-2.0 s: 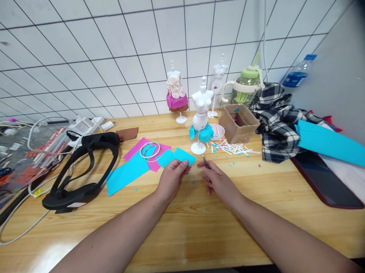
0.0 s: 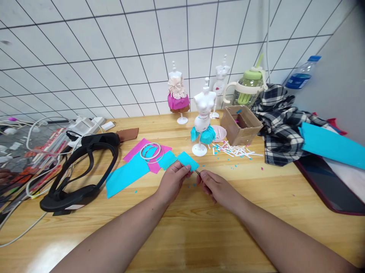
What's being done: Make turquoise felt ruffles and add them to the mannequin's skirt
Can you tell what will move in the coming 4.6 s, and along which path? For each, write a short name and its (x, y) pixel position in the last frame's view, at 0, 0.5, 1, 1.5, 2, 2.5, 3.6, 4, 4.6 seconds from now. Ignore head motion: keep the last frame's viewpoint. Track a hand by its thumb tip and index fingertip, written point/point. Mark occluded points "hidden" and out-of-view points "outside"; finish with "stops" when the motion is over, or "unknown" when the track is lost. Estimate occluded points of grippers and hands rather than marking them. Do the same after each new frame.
small turquoise felt piece with trimmed edge: (188, 161) (189, 161) (191, 163) (191, 164) (188, 161) (195, 166) (186, 159) (188, 160) (188, 161)
small black thread snips: (201, 177) (201, 175) (202, 176) (202, 176) (207, 167) (212, 170) (200, 189) stops
left hand: (191, 166)/(190, 169) (191, 167)/(191, 169) (194, 170)/(195, 170) (194, 170)/(196, 170) (193, 168)/(193, 168) (198, 173)/(200, 174) (191, 165)/(188, 168) (193, 166)/(192, 171) (194, 167)/(192, 169)
right hand: (200, 171)/(199, 184) (201, 173)/(200, 185) (200, 174)/(202, 186) (199, 175)/(204, 186) (204, 169)/(202, 177) (202, 175)/(203, 176) (194, 182)/(195, 184) stops

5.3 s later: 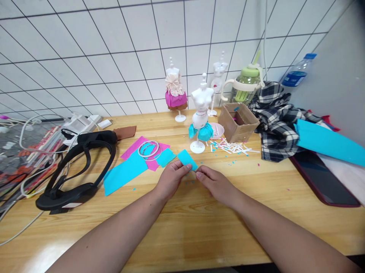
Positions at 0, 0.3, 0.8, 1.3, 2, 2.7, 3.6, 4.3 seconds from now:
small black thread snips: (198, 173) (198, 173) (198, 173) (201, 187) (201, 186) (199, 173) (199, 172) (201, 185)

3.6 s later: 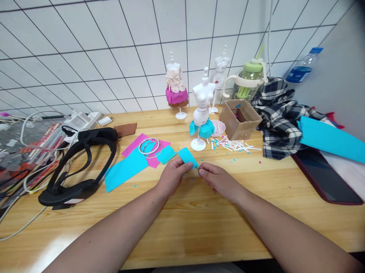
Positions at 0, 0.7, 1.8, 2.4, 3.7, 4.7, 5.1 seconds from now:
small black thread snips: (200, 169) (202, 182) (202, 182) (200, 168) stops
right hand: (199, 171)/(203, 178) (194, 173)/(195, 177) (194, 172)/(196, 177) (198, 171)/(197, 175) (198, 171)/(201, 177) stops

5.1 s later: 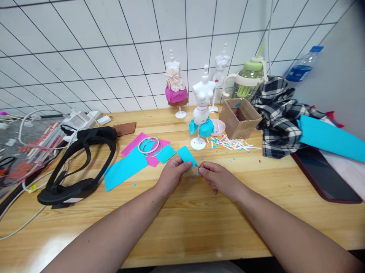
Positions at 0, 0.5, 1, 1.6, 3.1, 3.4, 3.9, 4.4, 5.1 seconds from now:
small black thread snips: (200, 168) (201, 166) (203, 178) (203, 179) (201, 166) stops
right hand: (198, 170)/(203, 176) (198, 169)/(201, 175) (195, 171)/(195, 174) (196, 170)/(196, 174) (202, 165)/(205, 175) (202, 165)/(206, 175) (203, 165)/(206, 174) (202, 166)/(208, 176) (202, 166)/(210, 177)

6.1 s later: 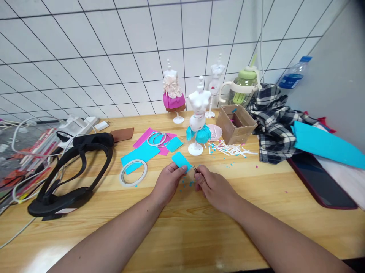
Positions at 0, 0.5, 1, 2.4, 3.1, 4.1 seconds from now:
small turquoise felt piece with trimmed edge: (182, 162) (191, 171) (193, 171) (190, 171) (190, 172) (148, 155)
small black thread snips: (197, 171) (207, 173) (207, 168) (204, 168) (204, 169) (192, 190)
thicker white tape roll: (133, 173) (133, 173) (136, 169) (133, 138) stops
thin white tape roll: (156, 139) (156, 139) (156, 139) (159, 138) (149, 145) (146, 155)
left hand: (189, 167)/(190, 166) (197, 180)/(200, 174) (157, 175)/(153, 164) (164, 144)/(160, 145) (154, 151)/(150, 152) (148, 153)/(149, 154)
right hand: (196, 175)/(195, 180) (196, 178)/(196, 175) (199, 174)/(200, 174) (197, 174)/(197, 173) (197, 174)/(198, 174) (181, 181)/(175, 186)

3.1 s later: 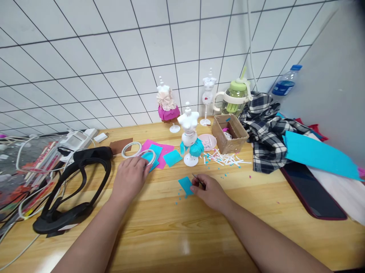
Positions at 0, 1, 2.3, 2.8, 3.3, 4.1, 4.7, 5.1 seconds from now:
small turquoise felt piece with trimmed edge: (186, 185) (145, 170) (147, 170) (150, 170) (157, 175) (178, 183) (178, 192) (175, 202)
small black thread snips: (199, 181) (187, 205) (159, 239) hidden hidden (199, 179) (198, 180) (193, 191)
thin white tape roll: (147, 158) (144, 167) stops
left hand: (151, 165)/(148, 165) (145, 169)/(146, 169) (149, 169)/(151, 168) (153, 170)/(153, 174) (161, 176)/(159, 179) (173, 187)/(173, 184) (175, 196)/(174, 186) (174, 210)/(180, 196)
right hand: (192, 188)/(193, 187) (176, 197)/(171, 200) (159, 236)/(144, 226) (221, 181)/(207, 169) (190, 196)/(185, 189) (187, 185)/(188, 184) (187, 188)/(188, 186) (183, 201)/(180, 198)

